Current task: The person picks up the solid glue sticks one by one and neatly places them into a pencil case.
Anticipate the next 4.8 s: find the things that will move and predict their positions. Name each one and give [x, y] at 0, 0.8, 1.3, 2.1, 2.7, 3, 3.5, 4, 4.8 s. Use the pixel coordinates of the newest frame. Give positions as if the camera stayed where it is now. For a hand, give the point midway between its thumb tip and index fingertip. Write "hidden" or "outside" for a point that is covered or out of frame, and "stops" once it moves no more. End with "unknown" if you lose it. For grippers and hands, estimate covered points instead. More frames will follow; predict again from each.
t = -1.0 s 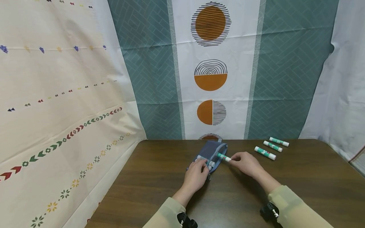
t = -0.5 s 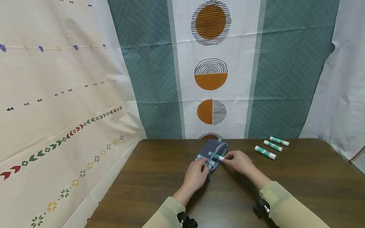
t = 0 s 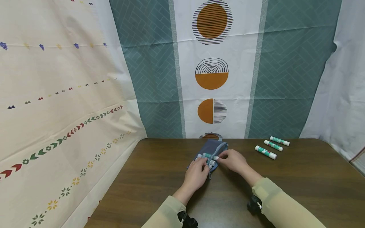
right hand: [217, 160] [213, 160] [213, 160] [215, 159] [224, 156] [229, 153] [243, 151] [254, 151] [268, 151]

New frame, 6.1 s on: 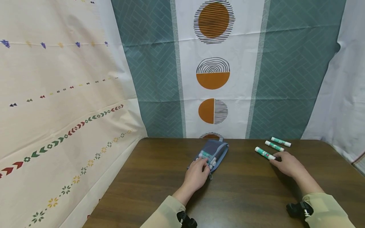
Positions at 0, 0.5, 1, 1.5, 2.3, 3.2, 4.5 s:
white and green glue stick: [265, 154] [265, 154] [265, 153] [258, 151] [242, 155] [231, 156] [212, 152]
right hand: [272, 160] [273, 160] [273, 159] [266, 156] [249, 160] [238, 160] [218, 155]

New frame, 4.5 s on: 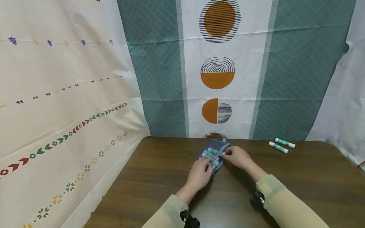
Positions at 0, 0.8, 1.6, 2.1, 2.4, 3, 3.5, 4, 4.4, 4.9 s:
right hand: [222, 155] [219, 156] [219, 156] [219, 157] [220, 156] [231, 154] [248, 151] [267, 150] [278, 151] [282, 151]

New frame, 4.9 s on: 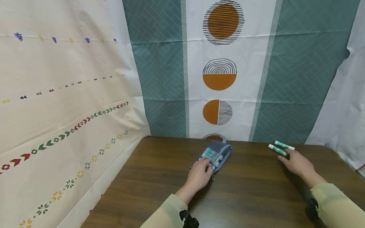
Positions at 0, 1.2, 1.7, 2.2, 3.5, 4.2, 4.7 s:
white and green glue stick: [278, 150] [276, 151] [275, 151] [276, 151] [276, 150] [268, 148] [257, 148]
right hand: [282, 154] [281, 160] [282, 160] [283, 160] [283, 157] [275, 154] [264, 153]

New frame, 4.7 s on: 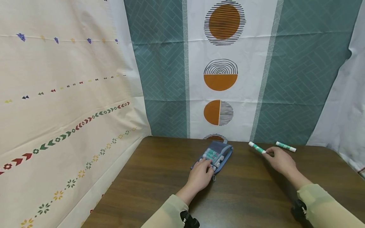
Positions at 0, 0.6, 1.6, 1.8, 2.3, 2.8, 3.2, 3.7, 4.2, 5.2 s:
white and green glue stick: [258, 148] [243, 153] [227, 154] [225, 153] [221, 152] [218, 151] stops
right hand: [265, 154] [250, 159] [232, 158] [230, 157] [227, 155] [225, 155] [224, 155] [224, 156] [232, 155] [268, 152]

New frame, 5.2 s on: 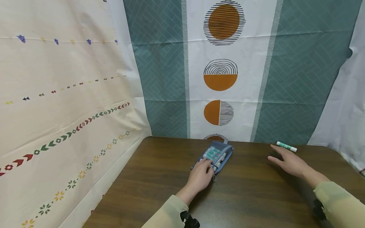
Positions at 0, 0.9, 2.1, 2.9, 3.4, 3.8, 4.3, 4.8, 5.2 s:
white and green glue stick: [287, 146] [287, 146] [288, 147] [286, 148] [287, 148] [284, 149] [272, 150] [257, 152] [247, 154]
right hand: [269, 152] [290, 150] [294, 153] [292, 153] [294, 154] [291, 153] [279, 155] [264, 157] [253, 159]

